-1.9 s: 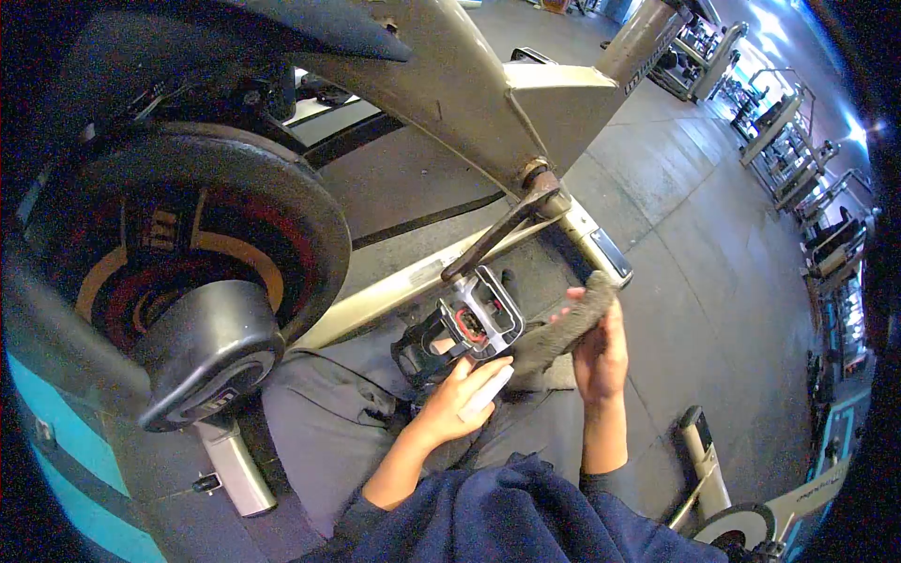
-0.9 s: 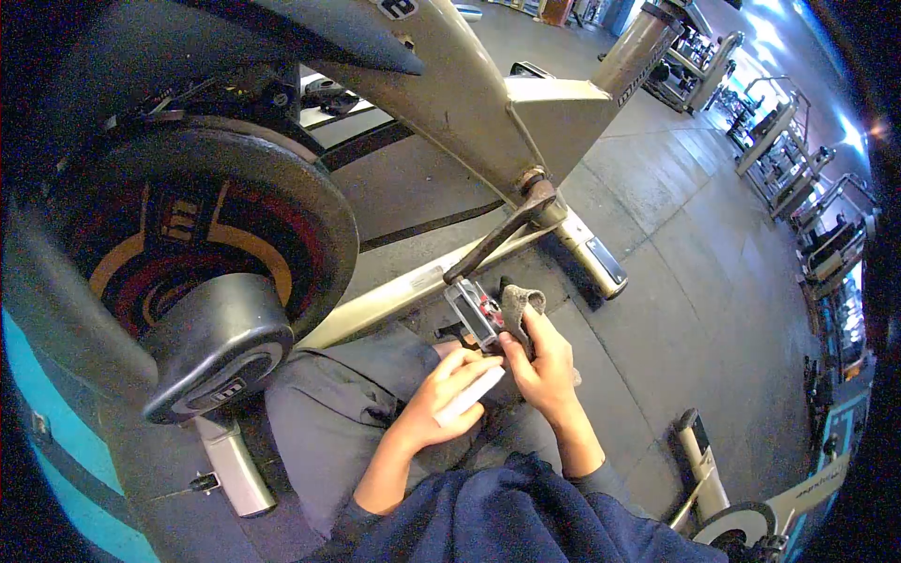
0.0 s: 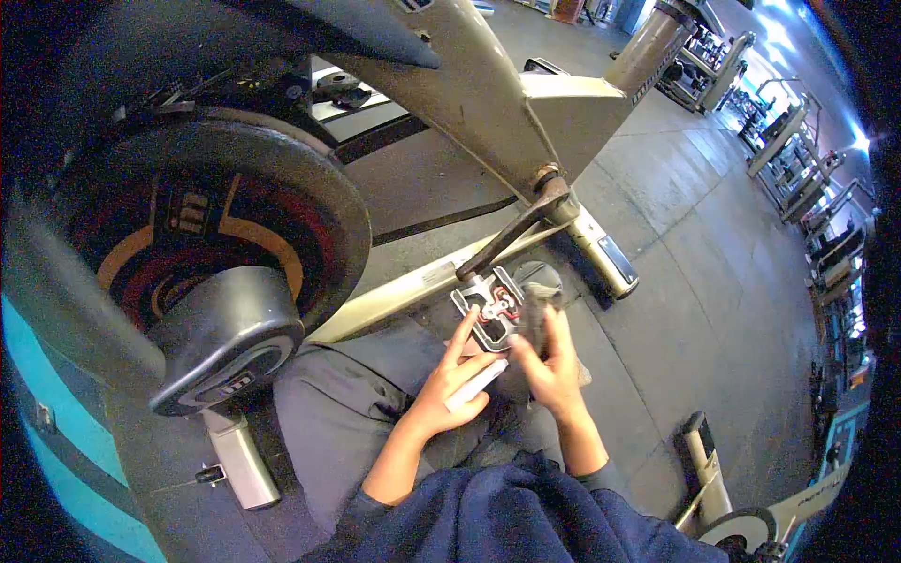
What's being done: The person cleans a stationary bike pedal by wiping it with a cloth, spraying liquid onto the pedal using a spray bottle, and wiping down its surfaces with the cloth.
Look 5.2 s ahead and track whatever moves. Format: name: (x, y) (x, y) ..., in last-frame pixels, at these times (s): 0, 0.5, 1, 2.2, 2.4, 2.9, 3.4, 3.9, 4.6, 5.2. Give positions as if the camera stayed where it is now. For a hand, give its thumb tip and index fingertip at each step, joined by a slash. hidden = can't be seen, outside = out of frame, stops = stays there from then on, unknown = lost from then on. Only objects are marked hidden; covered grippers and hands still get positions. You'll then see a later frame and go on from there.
gray-brown cleaning cloth: (532, 321) (514, 330) (493, 329) (504, 329) (504, 332) (500, 328) (503, 331) (493, 327) (498, 328) (501, 324)
right hand: (510, 342)/(531, 299) (507, 363)/(504, 335) (503, 360)/(505, 341) (512, 353)/(505, 341) (515, 354)/(504, 339) (511, 347)/(510, 337) (517, 347)/(505, 340) (508, 349)/(501, 336) (510, 348)/(508, 339) (508, 356)/(505, 341)

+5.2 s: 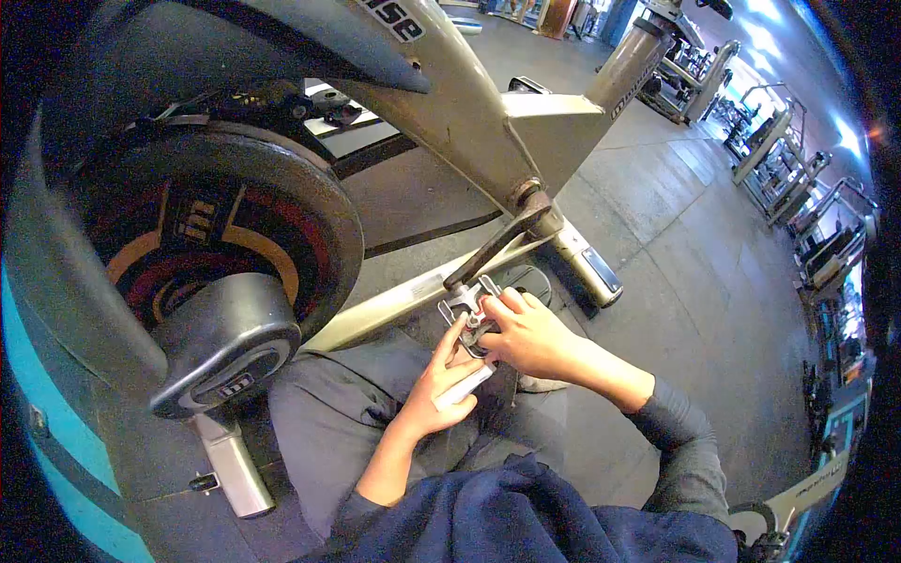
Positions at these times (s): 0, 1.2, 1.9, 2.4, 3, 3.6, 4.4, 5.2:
gray-brown cleaning cloth: (487, 331) (528, 338) (497, 319) (520, 311) (501, 320) (496, 321) (498, 321) (507, 368)
right hand: (494, 361)/(491, 347) (534, 332)/(528, 320) (494, 339)/(498, 325) (521, 317)/(516, 311) (498, 322)/(499, 323) (488, 360)/(496, 335) (484, 357)/(491, 344) (513, 324)/(497, 318)

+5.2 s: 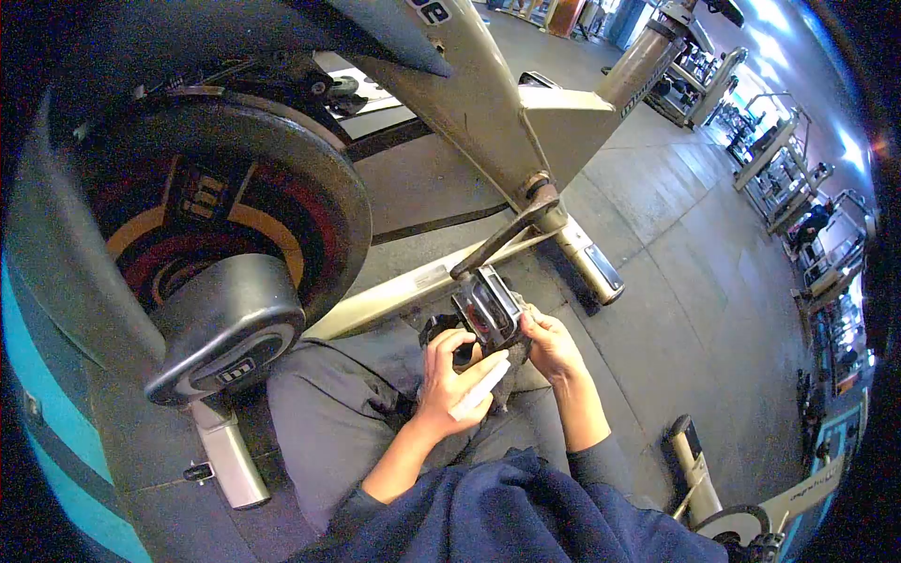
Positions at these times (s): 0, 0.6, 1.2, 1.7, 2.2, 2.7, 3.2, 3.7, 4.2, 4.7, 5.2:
gray-brown cleaning cloth: (512, 360) (504, 373) (510, 285) (496, 291) (491, 291) (488, 292) (487, 292) (488, 292) (496, 296) (493, 293) (550, 349)
clear spray bottle with white trigger: (481, 388) (460, 385) (460, 383) (460, 381) (463, 380) (444, 461) (527, 447) (534, 444) (460, 394) stops
left hand: (484, 391)/(503, 357) (462, 378)/(471, 346) (463, 378)/(472, 347) (461, 380)/(469, 347) (462, 380)/(471, 345) (594, 446)/(620, 394) (671, 511)/(701, 468) (672, 505)/(711, 460) (466, 396)/(481, 349) (468, 398)/(484, 362) (468, 398)/(486, 362)
right hand: (519, 316)/(503, 309) (525, 316)/(508, 312) (491, 318)/(498, 287) (486, 319)/(490, 304) (476, 319)/(487, 297) (475, 313)/(489, 297) (477, 319)/(486, 303) (478, 319)/(488, 304) (490, 320)/(491, 307) (485, 322)/(490, 311) (610, 314)/(589, 302)

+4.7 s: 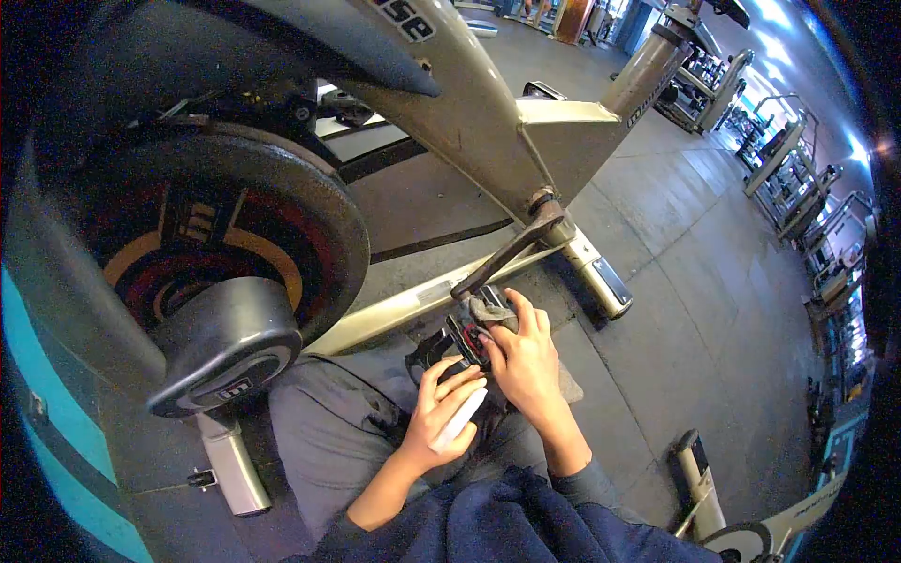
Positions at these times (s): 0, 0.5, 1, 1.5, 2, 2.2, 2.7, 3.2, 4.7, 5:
gray-brown cleaning cloth: (493, 314) (551, 371) (535, 343) (526, 345) (527, 353) (532, 361) (542, 377) (540, 384) (538, 369) (535, 370)
clear spray bottle with white trigger: (462, 419) (460, 419) (461, 429) (454, 415) (461, 420) (463, 424) (463, 421) (486, 421) (482, 391) (470, 391)
metal bike pedal with toe strap: (476, 329) (487, 327) (486, 327) (485, 325) (488, 326) (488, 326) (488, 326) (488, 326) (508, 330) (503, 332)
left hand: (466, 418)/(482, 384) (466, 418)/(484, 384) (466, 424)/(477, 394) (462, 413)/(463, 380) (474, 424)/(464, 400) (468, 430)/(466, 402) (465, 426)/(471, 393) (495, 412)/(486, 367) (482, 389)/(497, 368) (466, 391)/(481, 371)
right hand: (484, 343)/(490, 332) (613, 335)/(592, 323) (502, 349)/(526, 315) (490, 364)/(522, 326) (493, 367)/(524, 329) (500, 369)/(529, 331) (529, 372)/(540, 349) (557, 373)/(546, 362) (504, 389)/(507, 379) (507, 396)/(507, 380)

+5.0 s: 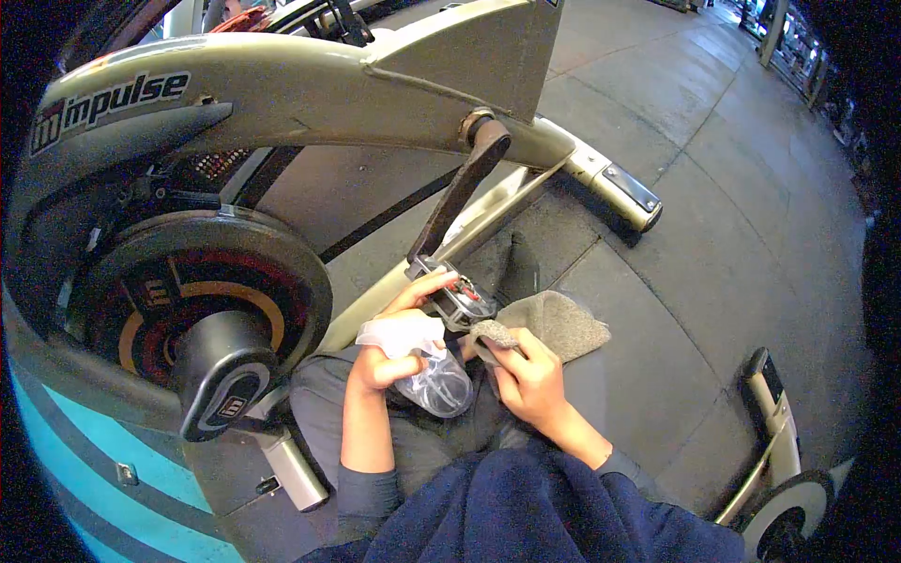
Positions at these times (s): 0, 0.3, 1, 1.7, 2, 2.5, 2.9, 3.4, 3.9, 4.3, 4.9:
gray-brown cleaning cloth: (521, 327) (521, 324) (534, 324) (531, 316) (532, 312) (532, 328) (514, 316) (522, 321) (512, 316) (526, 319) (524, 322)
clear spray bottle with white trigger: (427, 370) (439, 371) (453, 369) (454, 370) (441, 368) (431, 366) (420, 367) (426, 366) (426, 366) (433, 365) (440, 367)
left hand: (421, 371)/(438, 345) (435, 373)/(452, 347) (442, 372)/(461, 347) (446, 373)/(456, 346) (435, 374)/(454, 348) (425, 366)/(440, 345) (423, 362)/(443, 343) (428, 359)/(448, 338) (429, 363)/(449, 342) stops
right hand: (494, 362)/(487, 344) (483, 359)/(472, 328) (487, 356)/(478, 322) (496, 350)/(489, 330) (496, 345)/(484, 328) (529, 326)/(518, 312) (496, 346)/(490, 328) (498, 339)/(491, 324) (497, 345)/(488, 324) (485, 332)/(480, 316) (486, 344)/(475, 325)

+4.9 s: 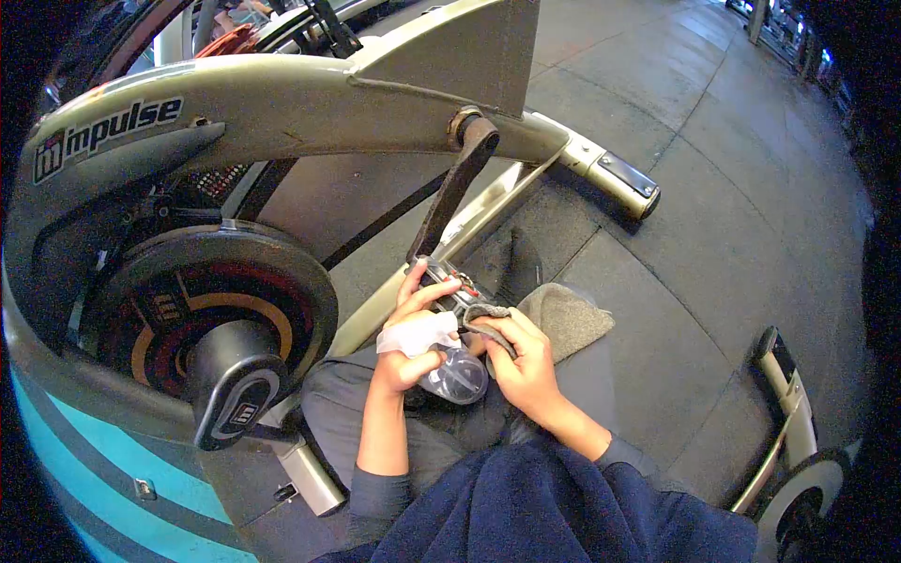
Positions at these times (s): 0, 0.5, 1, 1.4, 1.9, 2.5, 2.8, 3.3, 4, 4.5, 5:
gray-brown cleaning cloth: (524, 314) (522, 313) (524, 315) (530, 323) (523, 306) (519, 314) (523, 320) (516, 299) (511, 299) (543, 319) (531, 327)
clear spray bottle with white trigger: (443, 363) (443, 364) (444, 365) (435, 368) (456, 369) (440, 399) stops
left hand: (439, 360)/(449, 339) (437, 360)/(447, 339) (439, 359)/(450, 336) (443, 361)/(454, 333) (468, 372)/(463, 350) (440, 397)/(433, 376) (435, 397)/(432, 378) (440, 401)/(434, 379) (441, 398)/(432, 375) (443, 403)/(439, 380) (448, 400)/(443, 373)
right hand: (488, 339)/(476, 320) (482, 338)/(473, 321) (476, 333)/(468, 317) (520, 339)/(511, 310) (485, 304)/(490, 271) (495, 295)/(495, 270) (509, 305)/(511, 279) (511, 321)/(515, 312) (504, 322)/(502, 308) (509, 339)/(509, 310) (463, 369)/(470, 342)

